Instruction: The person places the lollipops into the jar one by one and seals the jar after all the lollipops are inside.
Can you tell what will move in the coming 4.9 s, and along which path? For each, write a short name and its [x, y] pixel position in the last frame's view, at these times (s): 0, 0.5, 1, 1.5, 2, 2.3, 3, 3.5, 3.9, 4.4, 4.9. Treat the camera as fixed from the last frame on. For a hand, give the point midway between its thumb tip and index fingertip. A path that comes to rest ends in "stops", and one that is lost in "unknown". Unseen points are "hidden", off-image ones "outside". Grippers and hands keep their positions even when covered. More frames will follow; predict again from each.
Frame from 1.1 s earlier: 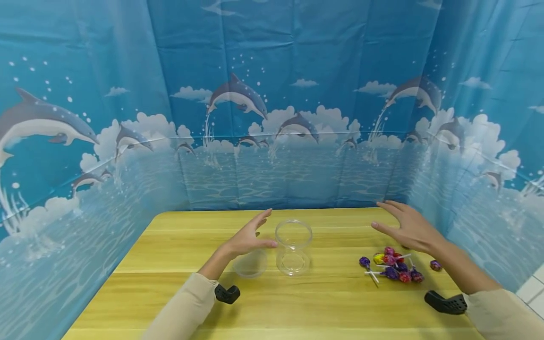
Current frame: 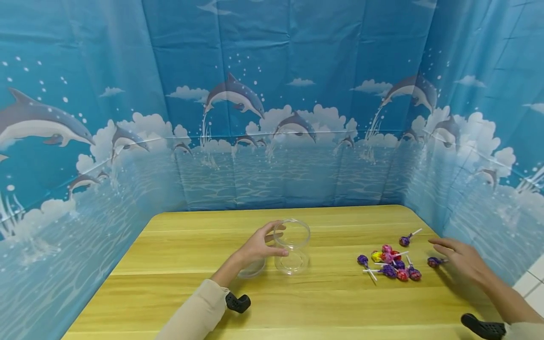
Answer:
purple lollipop: [434, 263] [435, 262] [427, 257] [428, 252] [422, 239] [409, 232] [376, 221] [363, 219] [346, 216] [324, 215] [302, 214]
right hand: [440, 241] [447, 258] [443, 257] [444, 255] [439, 244] [425, 238] [392, 224] [378, 221] [363, 218] [339, 215] [318, 214]

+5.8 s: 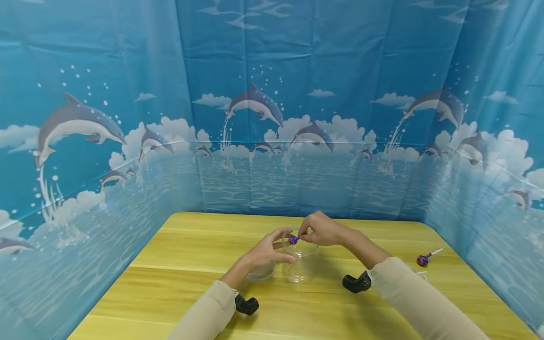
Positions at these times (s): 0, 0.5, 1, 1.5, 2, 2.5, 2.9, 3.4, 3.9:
purple lollipop: [293, 240] [293, 249] [305, 265] stops
right hand: [307, 239] [305, 245] [300, 242] [302, 237] [313, 229] [325, 228] [338, 230] [364, 232] [388, 233]

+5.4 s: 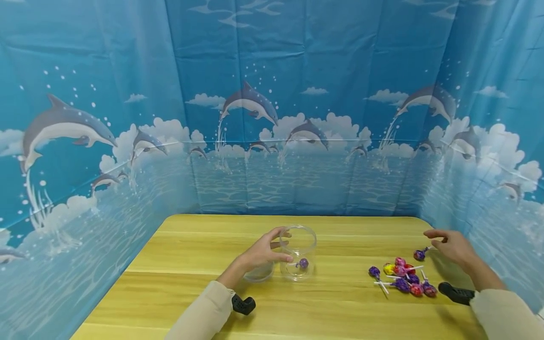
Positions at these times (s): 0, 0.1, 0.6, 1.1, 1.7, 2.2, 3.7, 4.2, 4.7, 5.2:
purple lollipop: [420, 255] [420, 255] [416, 252] [416, 252] [408, 243] [389, 232] [330, 221] [311, 228] [295, 236] [286, 243]
right hand: [437, 237] [438, 238] [434, 247] [435, 248] [427, 239] [406, 230] [346, 216] [327, 221] [308, 229] [296, 236]

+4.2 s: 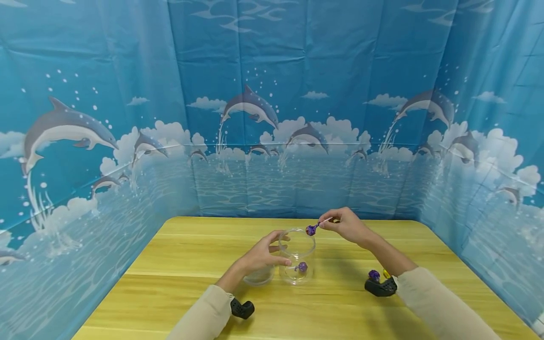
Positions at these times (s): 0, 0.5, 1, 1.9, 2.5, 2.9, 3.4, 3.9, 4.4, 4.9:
purple lollipop: [311, 230] [295, 239] [286, 246] [288, 256] [291, 259] stops
right hand: [327, 224] [309, 232] [296, 239] [290, 247] [297, 239] [306, 233] [324, 230] [347, 231] [374, 240] [403, 254]

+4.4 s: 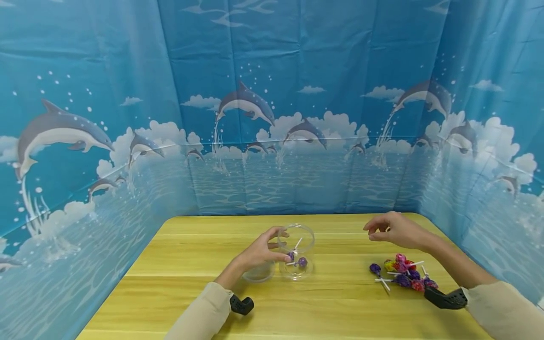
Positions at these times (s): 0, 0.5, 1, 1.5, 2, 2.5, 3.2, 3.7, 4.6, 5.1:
pink lollipop: [401, 266] [401, 266] [401, 266] [401, 266] [401, 266] [396, 261] [387, 249] [374, 243] [331, 227] [312, 227]
right hand: [374, 235] [403, 248] [424, 263] [423, 265] [426, 263] [426, 263] [415, 246] [399, 239] [357, 222] [336, 219]

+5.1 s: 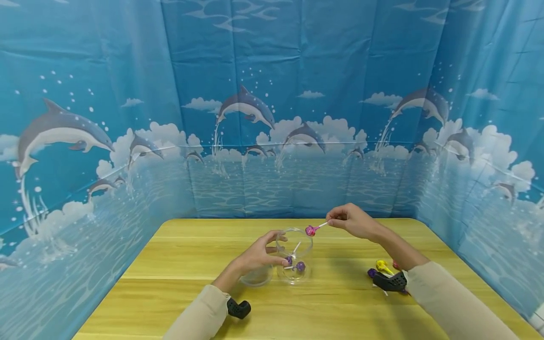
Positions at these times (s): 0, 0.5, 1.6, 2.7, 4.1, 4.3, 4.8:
pink lollipop: [311, 230] [292, 240] [284, 257] [282, 268] stops
right hand: [335, 223] [313, 230] [297, 248] [301, 239] [352, 238] [359, 238] [383, 246]

